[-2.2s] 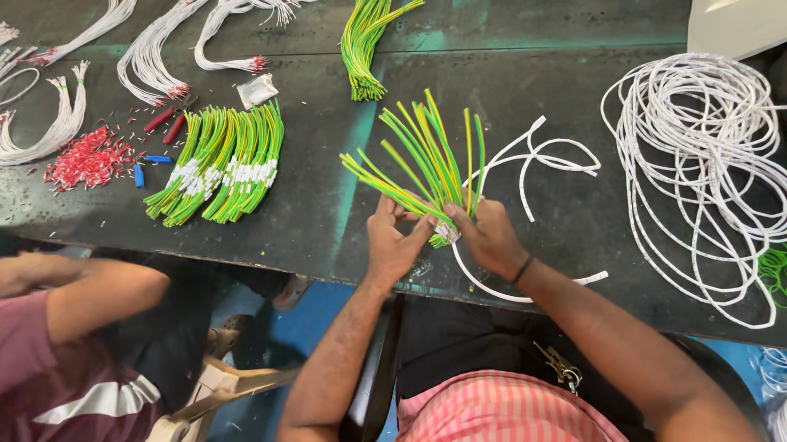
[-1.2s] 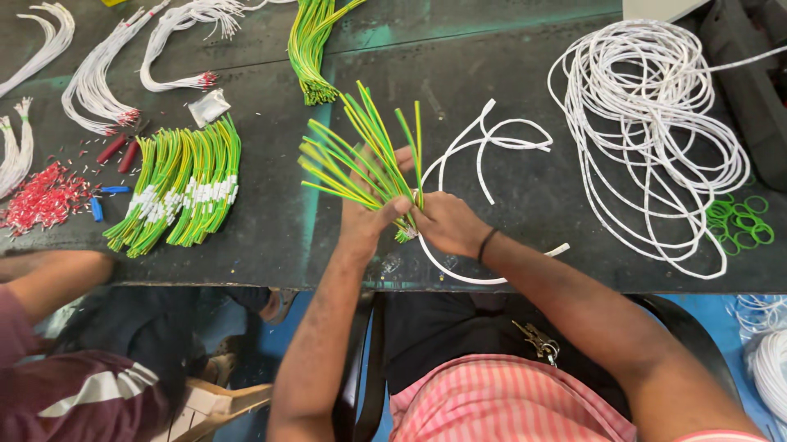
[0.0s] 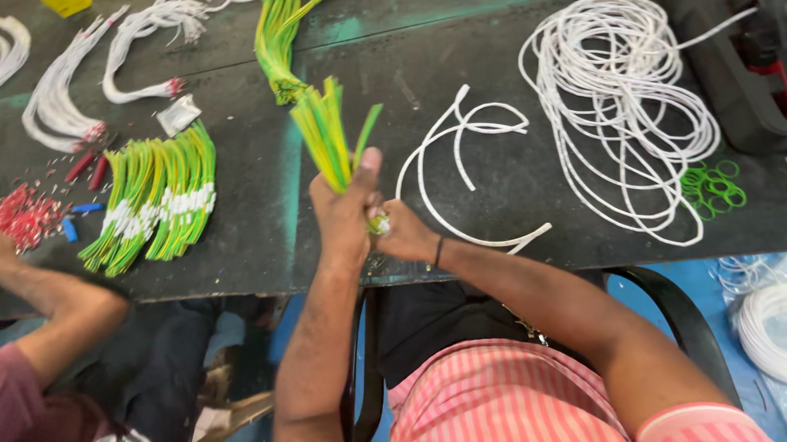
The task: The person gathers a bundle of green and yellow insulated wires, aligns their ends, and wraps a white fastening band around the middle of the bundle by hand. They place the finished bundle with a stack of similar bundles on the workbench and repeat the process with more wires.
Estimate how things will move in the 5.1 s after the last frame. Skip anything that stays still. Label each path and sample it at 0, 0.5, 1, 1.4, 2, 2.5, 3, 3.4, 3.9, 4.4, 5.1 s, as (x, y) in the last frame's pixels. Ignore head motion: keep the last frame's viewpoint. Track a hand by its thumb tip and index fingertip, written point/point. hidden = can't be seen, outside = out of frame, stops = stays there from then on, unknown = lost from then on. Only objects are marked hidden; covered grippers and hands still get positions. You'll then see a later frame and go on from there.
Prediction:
green and yellow wire bundle: (342, 166) (350, 181) (405, 228) (395, 219) (464, 205) (459, 213) (425, 211) (432, 218) (410, 219) (426, 206) (375, 182)
green rubber band: hidden hidden hidden (699, 182) hidden hidden hidden (472, 179) (471, 177) (454, 201) (409, 240)
left hand: (371, 163)/(368, 186) (372, 188)/(363, 195) (428, 230)/(414, 227) (419, 218)/(405, 215) (481, 214)/(485, 194) (467, 207)/(465, 198) (436, 211)/(440, 194) (448, 229)/(451, 197) (430, 223)/(430, 210) (433, 206)/(431, 192) (394, 177)/(394, 196)
right hand: (351, 239)/(354, 233) (363, 254)/(367, 199) (697, 174)/(702, 162) (700, 176)/(707, 171) (502, 195)/(496, 197) (490, 174)/(482, 159) (492, 216)/(465, 204) (468, 205)/(452, 152) (458, 206)/(453, 158) (447, 205)/(468, 133) (440, 295)/(454, 289)

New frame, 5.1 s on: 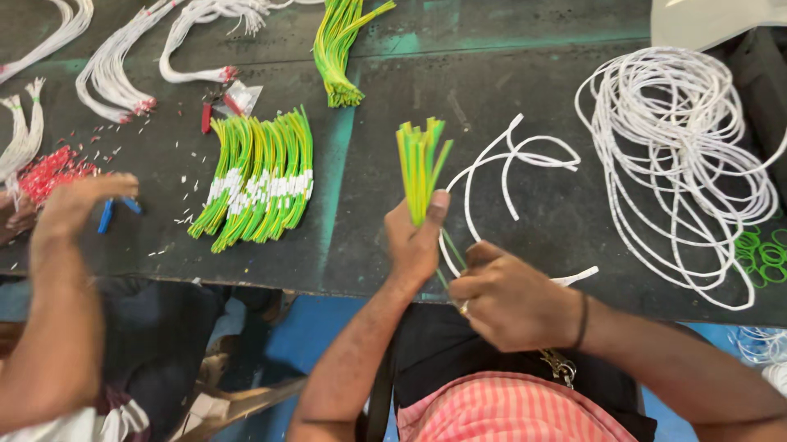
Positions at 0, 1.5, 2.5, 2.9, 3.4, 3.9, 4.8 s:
green and yellow wire bundle: (421, 196) (480, 276) (410, 231) (457, 209) (479, 237) (478, 240) (483, 248)
green rubber band: (449, 260) (506, 255) (474, 255) (486, 189) hidden hidden hidden
left hand: (441, 194)/(436, 214) (503, 294)/(496, 274) (435, 239)/(446, 228) (475, 227)/(467, 213) (503, 244)/(487, 232) (507, 240)/(493, 207) (511, 254)/(496, 235)
right hand: (473, 321)/(489, 317) (508, 248)/(517, 233) (513, 283)/(498, 284) (467, 212)/(466, 156) (481, 193)/(489, 172) (496, 183)/(494, 164) (498, 194)/(496, 190)

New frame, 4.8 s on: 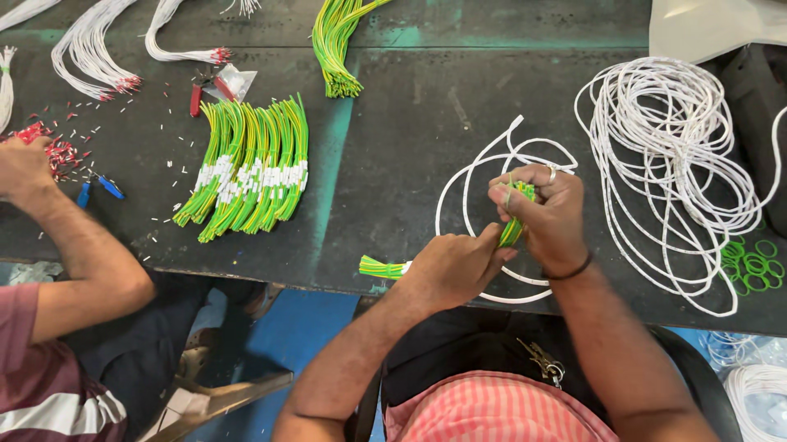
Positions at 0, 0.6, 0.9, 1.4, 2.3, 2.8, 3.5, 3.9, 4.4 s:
green and yellow wire bundle: (480, 248) (491, 236) (494, 236) (496, 214) (458, 177) (426, 202) (438, 202) (437, 224) (467, 248)
left hand: (507, 254)/(493, 235) (509, 235)/(496, 225) (496, 237)/(488, 234) (486, 232)/(481, 218) (452, 228)/(458, 217) (435, 115)/(446, 130) (438, 112)/(449, 160) (420, 143)/(441, 201) (527, 241)/(494, 232)
right hand: (497, 194)/(495, 190) (519, 162)/(517, 162) (538, 129)/(531, 139) (530, 154)/(531, 142) (432, 176)/(437, 197) (401, 225)/(399, 221) (403, 239)/(397, 212) (406, 255)/(397, 234) (481, 258)/(456, 247)

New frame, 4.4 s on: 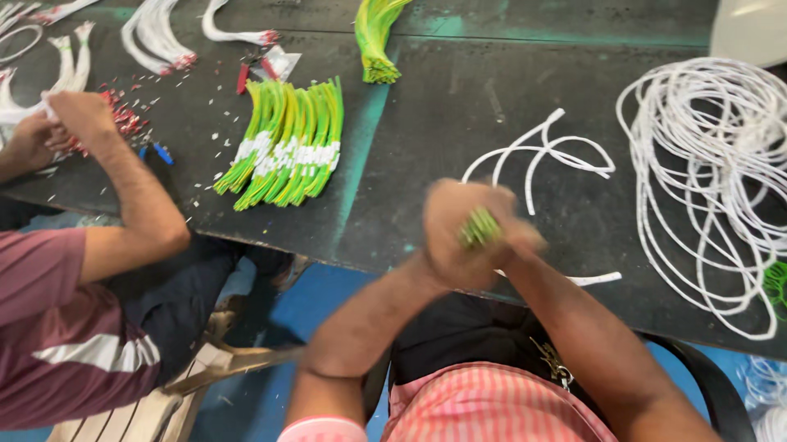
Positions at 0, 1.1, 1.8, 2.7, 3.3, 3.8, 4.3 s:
green and yellow wire bundle: (480, 233) (456, 148) (291, 147) (284, 144) (284, 144) hidden hidden
short white tubing pieces: (531, 190) (531, 190) (531, 190) (526, 183) (467, 133) (533, 111) (533, 111)
long coil of white tubing: (711, 169) (711, 169) (711, 169) (720, 154) (747, 150) outside (730, 114)
left hand: (537, 227)/(509, 220) (468, 165)/(459, 143) (329, 117)/(281, 94) (490, 251)/(494, 230) (434, 210)/(440, 181) (476, 266)/(496, 244) (482, 240)/(495, 221)
right hand: (495, 247)/(472, 235) (404, 242)/(398, 186) (544, 304)/(539, 289) (674, 270)/(690, 260) (709, 296)/(734, 288) (625, 343)/(655, 292) (595, 346)/(630, 301)

